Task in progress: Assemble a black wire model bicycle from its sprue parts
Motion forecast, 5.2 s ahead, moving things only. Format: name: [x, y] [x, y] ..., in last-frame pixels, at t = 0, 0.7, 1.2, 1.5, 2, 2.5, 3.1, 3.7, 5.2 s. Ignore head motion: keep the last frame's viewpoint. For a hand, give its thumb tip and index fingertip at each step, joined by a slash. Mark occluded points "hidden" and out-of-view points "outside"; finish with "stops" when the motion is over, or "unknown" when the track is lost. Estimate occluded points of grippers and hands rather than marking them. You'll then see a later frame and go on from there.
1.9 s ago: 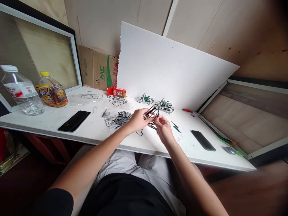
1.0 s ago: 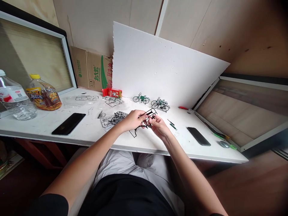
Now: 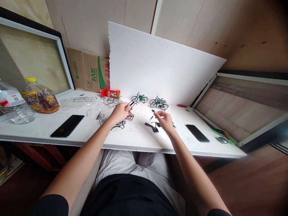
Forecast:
black plastic sprue frame: [126, 113] [138, 117] [141, 118] [142, 116] [139, 115] [138, 113] [138, 116] [137, 117] [140, 115]
left hand: [133, 107]/[132, 111] [143, 109]/[141, 113] [147, 112]/[144, 113] [147, 112]/[144, 113] [145, 108]/[141, 110] [145, 111]/[141, 110] [148, 112]/[146, 112] [146, 113]/[142, 113] [150, 111]/[149, 113]
right hand: [154, 112]/[154, 117] [145, 120]/[142, 124] [144, 119]/[147, 122] [146, 117]/[151, 121] [147, 117]/[146, 120] [143, 119]/[144, 121] [145, 118]/[146, 119] [145, 122]/[148, 124] [150, 117]/[149, 109]

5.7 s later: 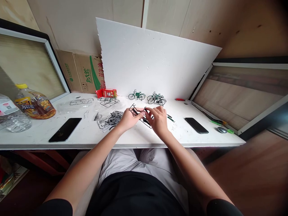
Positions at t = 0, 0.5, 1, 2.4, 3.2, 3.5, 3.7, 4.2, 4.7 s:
black plastic sprue frame: [140, 116] [140, 115] [139, 115] [137, 114] [141, 109] [138, 103] [134, 100] [120, 96] [129, 97]
thin curved black bicycle part: hidden hidden hidden [148, 112] [147, 119] [146, 118] [148, 114] [143, 113] [140, 112]
left hand: [147, 113]/[146, 111] [147, 113]/[145, 111] [147, 114]/[143, 113] [139, 107]/[138, 108] [146, 113]/[143, 118] [144, 110]/[141, 114] [140, 108]/[138, 111] [130, 101]/[129, 104] [138, 105]/[136, 107]
right hand: [145, 112]/[145, 109] [151, 114]/[146, 111] [150, 113]/[146, 115] [146, 114]/[147, 117] [142, 119]/[141, 119] [140, 119]/[140, 120] [151, 107]/[150, 111] [149, 110]/[149, 114] [146, 115]/[144, 107]

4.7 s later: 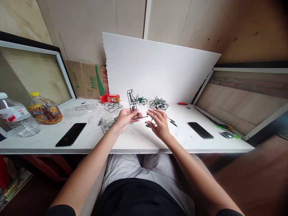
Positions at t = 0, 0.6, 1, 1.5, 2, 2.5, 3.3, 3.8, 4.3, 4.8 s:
black plastic sprue frame: [132, 103] [136, 103] [138, 101] [146, 102] [146, 104] [139, 100] [126, 90] [142, 103] [149, 115] [150, 119]
thin curved black bicycle part: [143, 117] [147, 120] [147, 120] [148, 119] [148, 125] [145, 130] [152, 123] [154, 125] [154, 125] hidden
left hand: [141, 110]/[139, 112] [144, 115]/[141, 113] [145, 114]/[141, 109] [147, 115]/[144, 109] [144, 113]/[141, 113] [141, 112]/[137, 112] [122, 103]/[121, 103] [135, 110]/[132, 111] [152, 121]/[149, 122] [152, 124]/[147, 128]
right hand: [149, 120]/[147, 113] [156, 120]/[148, 116] [153, 118]/[149, 119] [152, 120]/[148, 122] [146, 119]/[145, 126] [143, 121]/[145, 128] [153, 118]/[156, 125] [160, 110]/[159, 107] [151, 118]/[149, 117] [153, 121]/[149, 120]

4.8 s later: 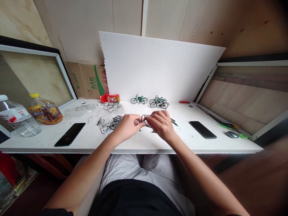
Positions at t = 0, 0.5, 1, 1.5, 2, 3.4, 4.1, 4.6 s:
black plastic sprue frame: [146, 119] [149, 121] [149, 123] [146, 128] [150, 120] [148, 127] [147, 122] [147, 122]
left hand: [148, 124]/[143, 128] [148, 121]/[149, 121] [147, 119]/[146, 119] [144, 117]/[144, 114] [151, 124]/[151, 122] [151, 129]/[151, 131] [147, 127]/[151, 123] [149, 129]/[149, 122]
right hand: [149, 121]/[145, 120] [149, 120]/[147, 120] [149, 120]/[148, 120] [145, 126]/[148, 129] [151, 116]/[153, 117] [150, 125]/[150, 124] [149, 121]/[149, 121] [148, 120]/[148, 120]

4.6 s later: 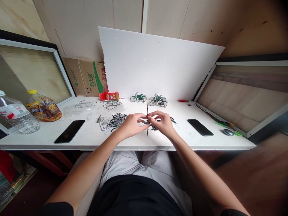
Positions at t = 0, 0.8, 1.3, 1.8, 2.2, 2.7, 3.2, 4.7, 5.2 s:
left hand: [149, 126]/[149, 119] [146, 124]/[147, 124] [149, 122]/[147, 124] [149, 122]/[147, 125] [148, 122]/[142, 128] [148, 123]/[142, 128] [148, 123]/[141, 127] [148, 124]/[146, 127] [148, 124]/[141, 128]

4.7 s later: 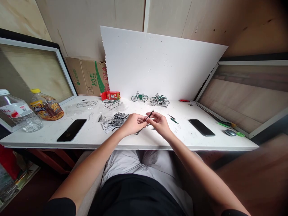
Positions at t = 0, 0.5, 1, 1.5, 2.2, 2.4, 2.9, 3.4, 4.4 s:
right hand: [147, 118]/[147, 116] [146, 120]/[150, 122] [147, 120]/[146, 118] [148, 118]/[146, 118] [146, 119]/[147, 121] [146, 119]/[146, 121] [146, 119]/[147, 122] [147, 120]/[149, 125] [147, 120]/[148, 123]

